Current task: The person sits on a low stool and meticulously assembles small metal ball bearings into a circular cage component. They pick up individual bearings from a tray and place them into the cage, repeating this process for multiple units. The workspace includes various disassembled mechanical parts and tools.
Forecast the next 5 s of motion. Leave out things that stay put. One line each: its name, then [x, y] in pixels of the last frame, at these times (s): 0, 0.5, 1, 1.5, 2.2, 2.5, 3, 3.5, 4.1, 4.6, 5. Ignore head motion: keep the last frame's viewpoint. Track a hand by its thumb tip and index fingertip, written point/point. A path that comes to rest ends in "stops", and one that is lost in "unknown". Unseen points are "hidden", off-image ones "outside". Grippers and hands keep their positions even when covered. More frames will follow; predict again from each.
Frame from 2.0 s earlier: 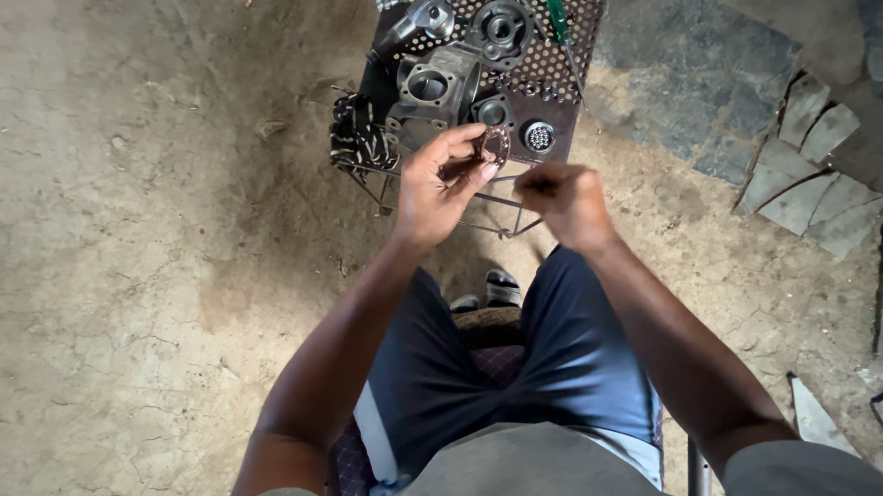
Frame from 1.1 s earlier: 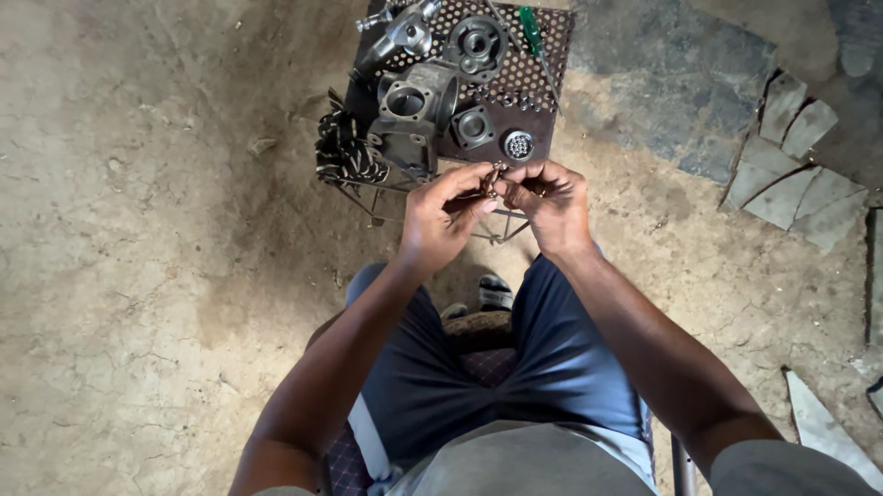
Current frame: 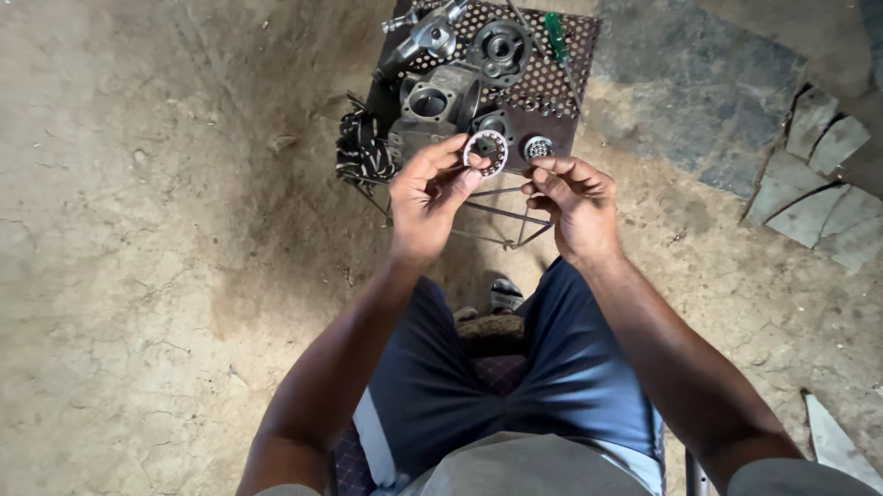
bearing cage filled with steel balls: [484, 153] [510, 175] [511, 183] [508, 179] [496, 173] [497, 180] [501, 184] [505, 190] [511, 184] [499, 189] [506, 183]
left hand: [473, 174]/[465, 139] [503, 203]/[494, 151] [514, 211]/[506, 160] [501, 201]/[509, 154] [493, 194]/[498, 152] [490, 187]/[490, 187] [497, 206]/[503, 162] [504, 221]/[509, 165] [507, 217]/[510, 162] [473, 184]/[502, 183] [479, 184]/[503, 167]
right hand: [542, 172]/[537, 162] [538, 176]/[526, 156] [523, 186]/[525, 179] [509, 205]/[518, 187] [524, 192]/[527, 171] [506, 211]/[513, 181] [506, 213]/[520, 204] [517, 207]/[529, 199] [520, 202]/[526, 192] [500, 223]/[513, 204] [518, 194]/[512, 176]

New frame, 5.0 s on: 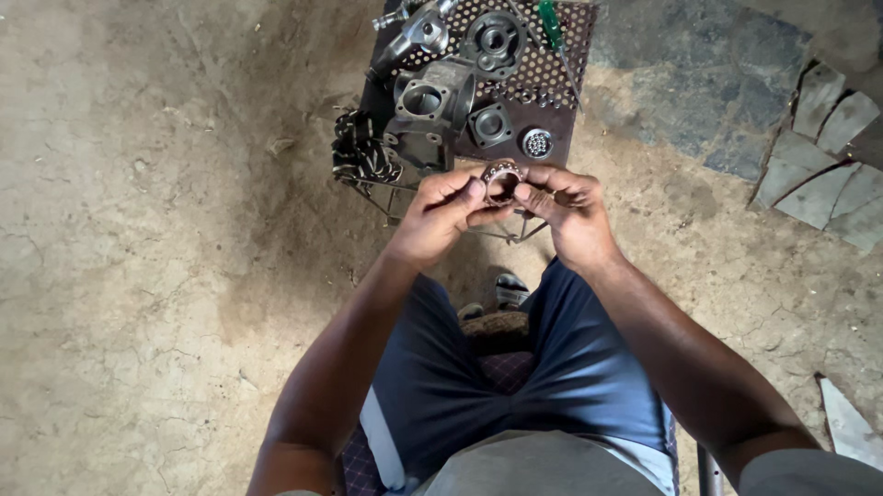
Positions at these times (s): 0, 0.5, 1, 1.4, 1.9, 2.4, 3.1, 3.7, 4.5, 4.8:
bearing cage filled with steel balls: [504, 183] [500, 175] [501, 183] [497, 188] [501, 136] [484, 130] [482, 121] stops
left hand: [480, 182]/[505, 164] [506, 207]/[498, 140] [504, 206]/[506, 157] [486, 189]/[491, 169] [474, 165]/[459, 182] [461, 163]/[444, 184] [479, 180]/[468, 185] [433, 155]/[427, 158] [397, 133]/[396, 132] [435, 165]/[428, 159]
right hand: [521, 191]/[514, 172] [534, 174]/[522, 181] [536, 176]/[523, 181] [529, 183]/[514, 173] [522, 159]/[526, 142] [510, 150]/[506, 137] [564, 150]/[570, 142] [568, 155]/[573, 153] [599, 149]/[598, 154] [588, 43]/[593, 36]

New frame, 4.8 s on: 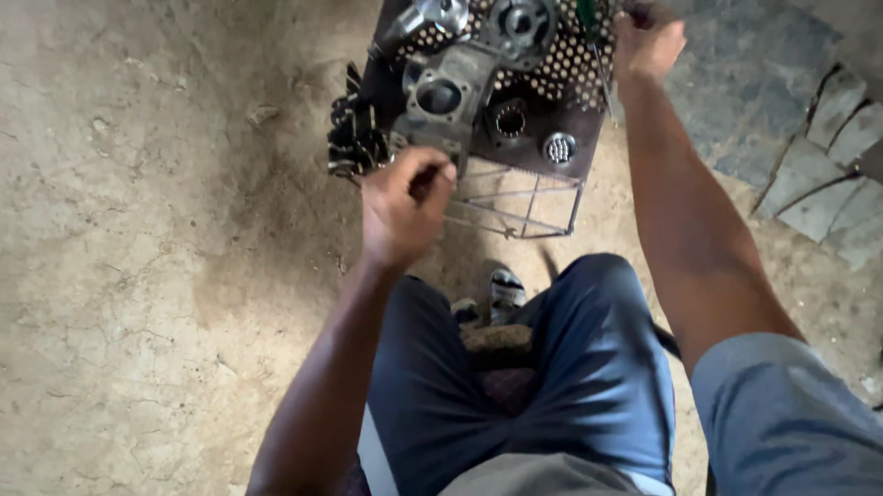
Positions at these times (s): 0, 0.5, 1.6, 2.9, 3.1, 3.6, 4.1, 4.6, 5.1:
empty brown bearing cage: hidden hidden [494, 181] [338, 105] [355, 110] [488, 196] [514, 242] [518, 250] [537, 270]
black cloth with white stripes: [356, 135] [356, 135] [356, 135] [387, 141] [434, 232] [513, 327] [499, 294] [522, 285] [523, 304]
left hand: [451, 170]/[443, 162] [465, 180]/[457, 167] [483, 220]/[478, 151] [284, 113]/[342, 57] [299, 118]/[367, 64] [455, 222]/[494, 134] [509, 274]/[522, 205] [516, 277]/[528, 213] [536, 292]/[563, 251]
right hand: [621, 17]/[628, 9] outside/[619, 3] [522, 177]/[511, 181] [404, 162]/[399, 152] [515, 207]/[518, 190] [590, 255]/[578, 221] [546, 252]/[540, 239] [543, 249]/[553, 239] [542, 244]/[548, 239]

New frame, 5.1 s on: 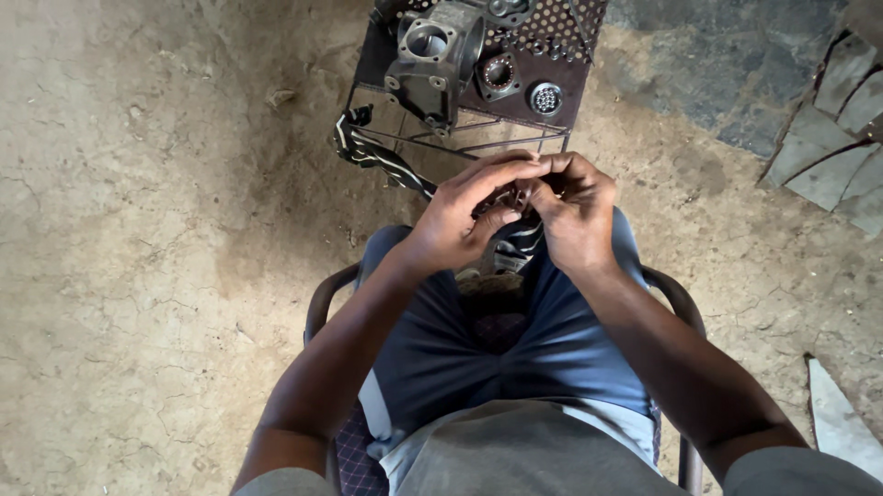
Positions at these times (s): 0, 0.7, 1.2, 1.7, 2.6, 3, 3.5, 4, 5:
empty brown bearing cage: [519, 196] [518, 186] [507, 166] [510, 169] [514, 185] [507, 169] [504, 161] [510, 171] [524, 176]
black cloth with white stripes: [508, 231] [505, 233] [501, 204] [505, 218] [506, 226] [497, 212] [516, 217] [511, 225] [512, 232]
left hand: [515, 211]/[534, 164] [511, 208]/[526, 151] [504, 187]/[516, 138] [509, 186]/[520, 146] [512, 203]/[535, 160] [505, 172]/[521, 152] [490, 151]/[514, 139] [510, 174]/[526, 151] [521, 191]/[526, 149]
right hand: [526, 178]/[531, 172] [522, 181]/[527, 172] [526, 192]/[510, 176] [526, 195]/[516, 180] [524, 188]/[535, 179] [512, 190]/[518, 179] [536, 162]/[540, 156] [526, 166]/[536, 162] [545, 169]/[538, 156]

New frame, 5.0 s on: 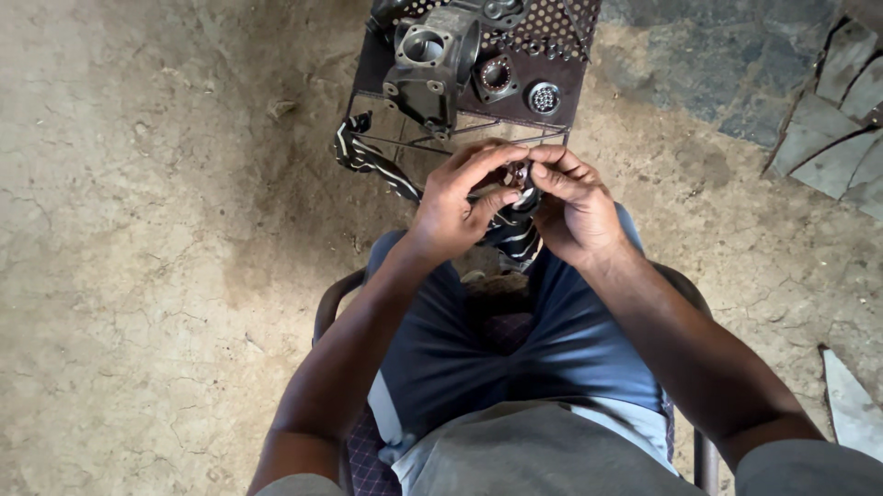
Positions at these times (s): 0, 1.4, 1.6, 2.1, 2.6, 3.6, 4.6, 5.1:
empty brown bearing cage: [520, 176] [511, 179] [512, 173] [499, 166] [503, 167] [507, 177] [505, 168] [509, 170]
black cloth with white stripes: [509, 233] [512, 226] [512, 225] [493, 221] [508, 222] [514, 220] [518, 232] [515, 223]
left hand: [518, 192]/[521, 150] [521, 196]/[521, 155] [514, 188]/[515, 151] [494, 172]/[505, 142] [495, 185]/[507, 139] [500, 186]/[517, 159] [508, 197]/[506, 134] [503, 189]/[512, 133]
right hand: [542, 168]/[535, 156] [535, 180]/[552, 175] [530, 185]/[549, 184] [504, 202]/[510, 198] [505, 192]/[506, 177] [521, 179]/[532, 175] [533, 176]/[537, 171] [530, 181]/[533, 178]

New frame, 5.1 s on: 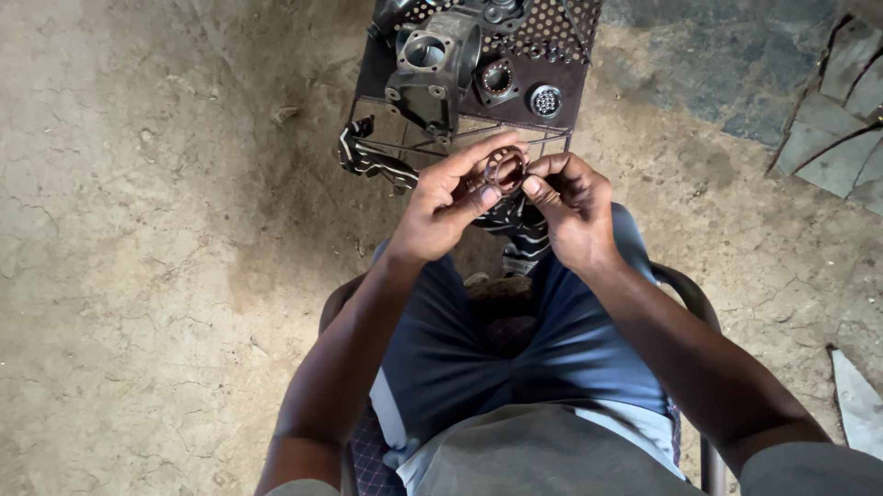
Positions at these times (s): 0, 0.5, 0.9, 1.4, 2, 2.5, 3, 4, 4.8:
empty brown bearing cage: [505, 171] [513, 177] [515, 180] [518, 183] [508, 182] [510, 189] [503, 189] [487, 195] [492, 182]
black cloth with white stripes: [513, 223] [514, 222] [519, 221] [521, 223] [516, 227] [517, 230] [520, 211] [400, 171] [503, 223]
left hand: [499, 189]/[507, 134] [503, 201]/[520, 146] [509, 207]/[519, 145] [509, 204]/[521, 153] [499, 202]/[520, 157] [493, 208]/[520, 173] [490, 201]/[517, 165] [486, 180]/[490, 191] [482, 167]/[501, 163]
right hand: [527, 181]/[530, 178] [534, 177]/[543, 173] [537, 170]/[540, 163] [541, 168]/[544, 163] [531, 181]/[530, 169] [528, 187]/[522, 182] [528, 182]/[527, 174] [505, 216]/[515, 199] [514, 193]/[522, 190]

